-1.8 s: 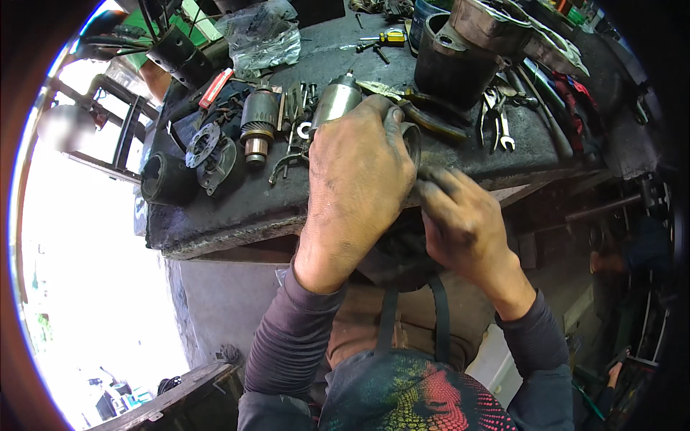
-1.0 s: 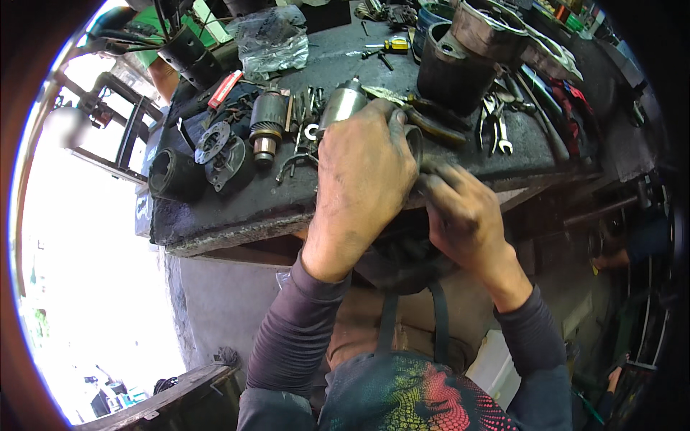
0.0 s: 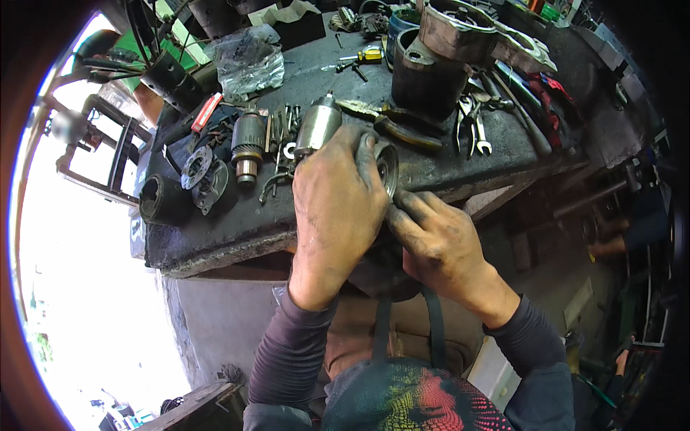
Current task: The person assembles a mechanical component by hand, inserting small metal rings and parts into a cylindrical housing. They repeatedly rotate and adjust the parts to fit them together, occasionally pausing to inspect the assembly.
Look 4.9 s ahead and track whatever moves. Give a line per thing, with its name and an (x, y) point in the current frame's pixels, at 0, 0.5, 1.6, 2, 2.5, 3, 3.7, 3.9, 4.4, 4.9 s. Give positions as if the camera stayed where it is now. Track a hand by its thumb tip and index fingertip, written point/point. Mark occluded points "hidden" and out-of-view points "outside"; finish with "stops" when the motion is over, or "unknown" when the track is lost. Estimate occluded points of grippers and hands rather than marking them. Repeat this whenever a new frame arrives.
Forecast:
round metal starter motor housing: (384, 170) (382, 171) (376, 253) (383, 239) stops
thin metal pick tool: hidden hidden (414, 224) (428, 223) (434, 225) (437, 226) (427, 226) stops
left hand: (366, 139)/(364, 139) (364, 142)/(363, 141) (332, 234)/(367, 215) (332, 213)/(381, 203) (349, 208)/(377, 206) (349, 211)/(373, 210) (351, 210)/(372, 211) (352, 210)/(372, 210) (351, 209)/(372, 207) (350, 208)/(375, 205)
right hand: (402, 243)/(391, 216) (403, 234)/(394, 210) (401, 225)/(400, 214) (413, 226)/(417, 211) (411, 228)/(414, 212) (415, 226)/(418, 214) (414, 230)/(412, 217) (413, 231)/(411, 218) stops

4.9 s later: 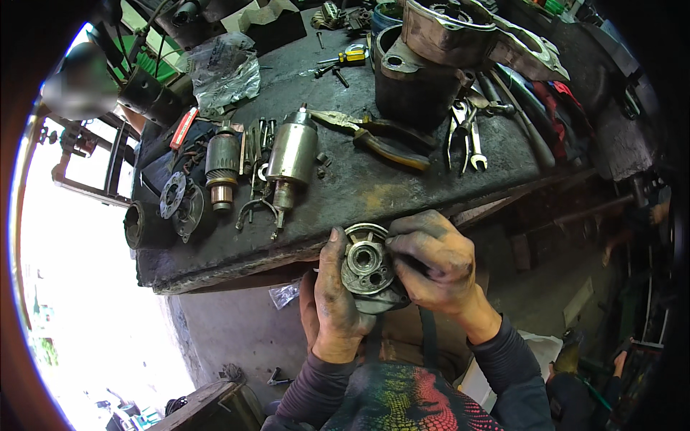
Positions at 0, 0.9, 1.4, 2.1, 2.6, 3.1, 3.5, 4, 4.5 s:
round metal starter motor housing: (369, 265) (366, 265) (362, 260) (354, 259) (366, 258) (358, 262) (359, 261) (354, 264) (350, 265)
thin metal pick tool: (408, 256) (417, 243) (395, 231) (374, 249) (387, 241) (382, 223) (383, 223) (376, 229) (369, 240)
left hand: (330, 233)/(357, 228) (316, 239)/(354, 226) (318, 230)/(351, 219) (321, 223)/(352, 218) (322, 224)/(354, 216) (314, 227)/(352, 215) stops
right hand: (397, 261)/(392, 247) (398, 249)/(399, 236) (380, 231)/(382, 217) (363, 245)/(358, 237) (379, 241)/(365, 236) (375, 227)/(370, 212) (375, 229)/(372, 212) (367, 229)/(374, 220) (358, 241)/(358, 228)

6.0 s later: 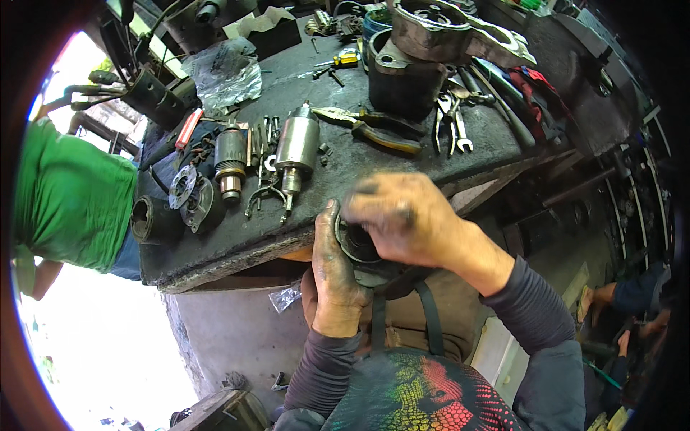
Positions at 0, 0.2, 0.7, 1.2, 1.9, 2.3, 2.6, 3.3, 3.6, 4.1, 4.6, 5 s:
round metal starter motor housing: (361, 242) (365, 243) (368, 245) (377, 239) (376, 245) (354, 233) (358, 235) stops
thin metal pick tool: hidden hidden (366, 223) (379, 211) (377, 211) (394, 185) (387, 204) (382, 206) (390, 190) (382, 193) (383, 201) (398, 191)
left hand: (331, 203)/(363, 193) (330, 203)/(361, 195) (330, 203)/(357, 192) (332, 202)/(364, 192) (335, 203)/(370, 196) (322, 210)/(356, 201) (333, 213)/(359, 201) (328, 215)/(351, 202) (330, 215)/(352, 202) (326, 216)/(352, 203) (322, 220)/(346, 205) (334, 219)/(355, 208)
right hand: (365, 220)/(349, 211) (365, 215)/(350, 206) (362, 222)/(347, 212) (371, 216)/(360, 210) (363, 210)/(364, 198) (378, 199)/(376, 185) (378, 204)/(379, 189) (371, 213)/(368, 196) (371, 206)/(370, 190) (377, 199)/(376, 186) (374, 208)/(375, 193) (378, 215)/(373, 187)

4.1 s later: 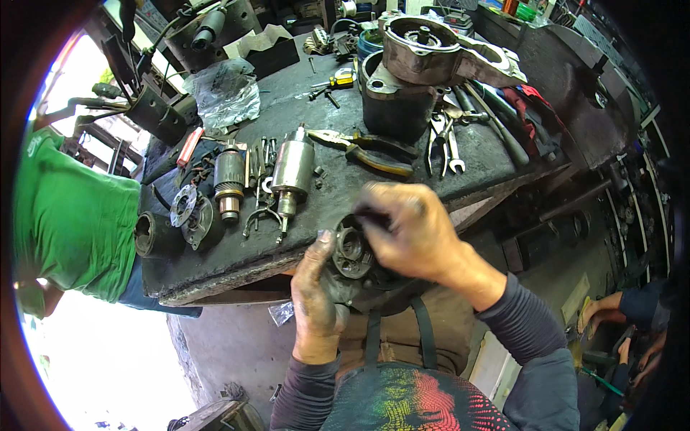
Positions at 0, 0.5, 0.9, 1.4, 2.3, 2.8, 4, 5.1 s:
round metal starter motor housing: (351, 259) (348, 259) (353, 259) (352, 259) (338, 253) (338, 271) (318, 209) (309, 206)
thin metal pick tool: (373, 217) (375, 225) (389, 214) (388, 230) (367, 213) (376, 272) (344, 236) hidden
left hand: (320, 237)/(345, 225) (316, 241)/(340, 227) (327, 241)/(349, 229) (324, 239)/(347, 228) (304, 246)/(334, 224) (303, 252)/(334, 225) (295, 220)/(293, 175) (267, 205)/(273, 196)
right hand: (369, 222)/(368, 210) (365, 231)/(367, 217) (370, 237)/(365, 211) (378, 236)/(373, 220) (354, 227)/(356, 212) (360, 285)/(360, 266) (327, 239)/(330, 218) (329, 252)/(356, 217)

